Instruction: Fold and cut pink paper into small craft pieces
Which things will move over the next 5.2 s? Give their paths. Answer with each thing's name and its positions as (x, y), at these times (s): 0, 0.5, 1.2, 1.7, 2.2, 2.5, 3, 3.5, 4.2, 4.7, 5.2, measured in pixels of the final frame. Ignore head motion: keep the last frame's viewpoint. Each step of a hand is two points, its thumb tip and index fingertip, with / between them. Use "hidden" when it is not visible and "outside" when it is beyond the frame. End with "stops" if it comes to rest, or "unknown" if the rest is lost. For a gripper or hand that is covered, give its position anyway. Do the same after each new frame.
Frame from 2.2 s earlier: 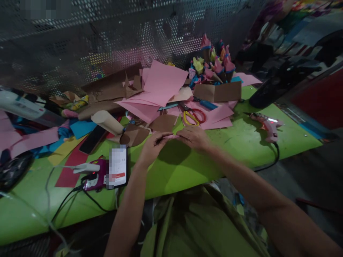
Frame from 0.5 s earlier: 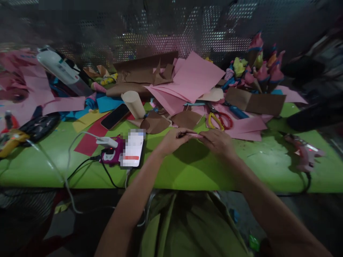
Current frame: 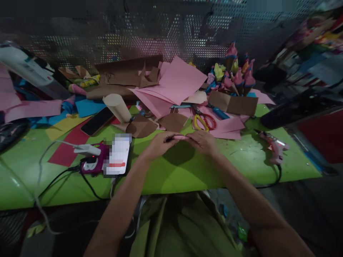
small rolled pink paper: (180, 137) (179, 136) (178, 138) (176, 140) (176, 138) (178, 140) (180, 143) (181, 144) (180, 145) (180, 146) (175, 142)
thin wooden stick: hidden hidden hidden hidden (186, 139) (193, 141) (195, 144) (194, 144) (194, 145) (194, 147) (188, 145)
stack of pink and brown paper sheets: (171, 86) (171, 86) (171, 86) (171, 86) (171, 86) (171, 86) (157, 59) (158, 85) (157, 49) (162, 78) (190, 55)
left hand: (180, 141)/(184, 138) (178, 139)/(181, 138) (177, 139)/(180, 139) (178, 142)/(182, 140) (173, 138)/(176, 141) (176, 141)/(179, 142) (179, 145)/(183, 144) (182, 144)/(185, 145) (181, 146)/(184, 147) (175, 147)/(180, 148) (172, 144)/(179, 144)
right hand: (186, 139)/(184, 140) (184, 139)/(183, 136) (182, 139)/(185, 144) (181, 140)/(188, 147) (187, 128)/(185, 125) (185, 109)/(182, 93) (188, 66)/(185, 66) (166, 103)/(157, 93) (188, 55)/(187, 55) (173, 100)/(164, 94) (211, 79)/(205, 81)

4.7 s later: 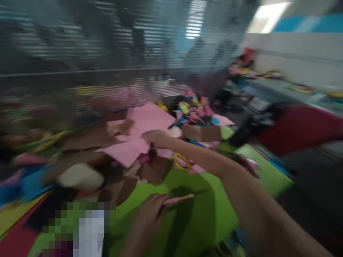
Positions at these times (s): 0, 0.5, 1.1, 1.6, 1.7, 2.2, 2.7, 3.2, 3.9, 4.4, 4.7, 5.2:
small rolled pink paper: (171, 201) (165, 196) (173, 204) (174, 205) (175, 205) (173, 202) (170, 200) (169, 198) (161, 192) (152, 183) (157, 185) (159, 186)
thin wooden stick: (186, 197) (180, 194) (188, 201) (186, 205) (189, 204) (185, 201) (184, 197) (184, 196) (176, 187) hidden hidden hidden
stack of pink and brown paper sheets: (137, 132) (157, 117) (117, 82) (122, 128) (132, 136) (134, 136) (137, 137) (131, 137) (134, 137) stops
left hand: (165, 205)/(172, 202) (162, 200)/(169, 196) (173, 206)/(177, 205) (175, 209)/(176, 205) (176, 210)/(175, 205) (173, 207)/(174, 203) (167, 204)/(172, 200) (167, 203)/(173, 199) (159, 195)/(163, 189) (151, 186)/(154, 183) (157, 189)/(158, 183) (158, 190)/(160, 185)
right hand: (152, 145)/(142, 140) (181, 123)/(177, 124) (162, 93)/(162, 96) (154, 122)/(147, 119) (152, 135)/(144, 131) (150, 141)/(143, 139) (153, 130)/(152, 121) (147, 133)/(152, 125) (148, 152)/(140, 144) (165, 185)/(156, 177) (164, 186)/(161, 179) (163, 184)/(166, 182)

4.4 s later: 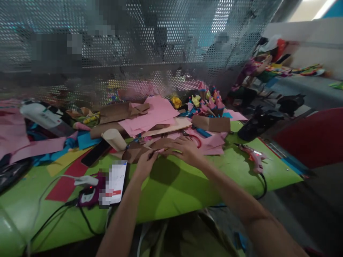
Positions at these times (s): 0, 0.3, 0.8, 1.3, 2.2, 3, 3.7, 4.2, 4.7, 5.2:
small rolled pink paper: (160, 151) (163, 153) (165, 155) (167, 156) (169, 159) (168, 155) stops
left hand: (159, 152)/(161, 153) (163, 155)/(164, 154) (164, 157)/(166, 156) (165, 158)/(168, 157) (170, 161)/(167, 161) (167, 156)/(164, 161) (166, 157)/(163, 161) stops
right hand: (169, 153)/(163, 147) (168, 154)/(167, 151) (168, 154)/(171, 155) (171, 153)/(175, 158) (172, 153)/(180, 160) (171, 154)/(169, 151) (169, 155)/(170, 155) stops

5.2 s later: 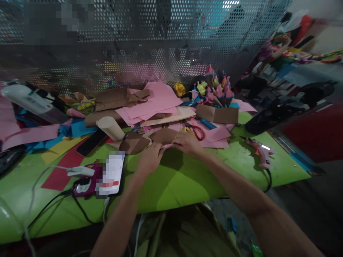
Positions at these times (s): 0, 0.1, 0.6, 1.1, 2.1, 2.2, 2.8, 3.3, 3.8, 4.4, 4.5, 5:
left hand: (164, 148)/(162, 151) (164, 148)/(162, 150) (165, 149)/(164, 148) (165, 150)/(164, 150) (155, 151)/(159, 151) (158, 150)/(160, 151) (158, 146)/(158, 148) (163, 146)/(164, 151) (165, 148)/(164, 151) (166, 148)/(165, 149) stops

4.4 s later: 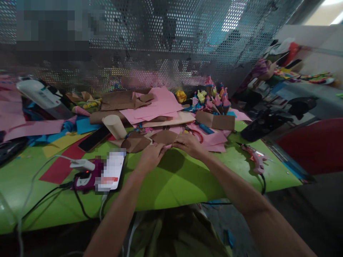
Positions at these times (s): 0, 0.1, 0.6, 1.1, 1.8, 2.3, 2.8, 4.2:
small rolled pink paper: (168, 146) (168, 146) (168, 148) (168, 149) (168, 149) (162, 147) (160, 144) (167, 143)
thin wooden stick: hidden hidden hidden hidden hidden (175, 139) (178, 132) hidden
left hand: (167, 148)/(165, 150) (167, 148)/(165, 149) (168, 148)/(165, 152) (168, 150)/(164, 153) (169, 153)/(168, 149) (164, 149)/(163, 147) (163, 146)/(161, 146) (168, 147)/(166, 136)
right hand: (171, 145)/(173, 148) (171, 145)/(173, 147) (171, 145)/(173, 149) (172, 145)/(174, 150) (171, 146)/(176, 151) (180, 135)/(183, 141) (189, 130)/(185, 130) (174, 139)/(177, 140)

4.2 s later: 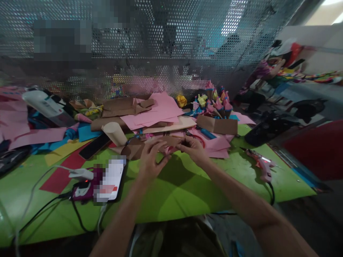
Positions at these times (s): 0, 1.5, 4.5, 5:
small rolled pink paper: (167, 150) (166, 153) (160, 145) (162, 148)
left hand: (168, 154)/(166, 143) (168, 151)/(169, 150) unknown
right hand: (175, 146)/(178, 147) (167, 157)/(167, 158) (164, 150)/(166, 147) (166, 156)/(166, 152)

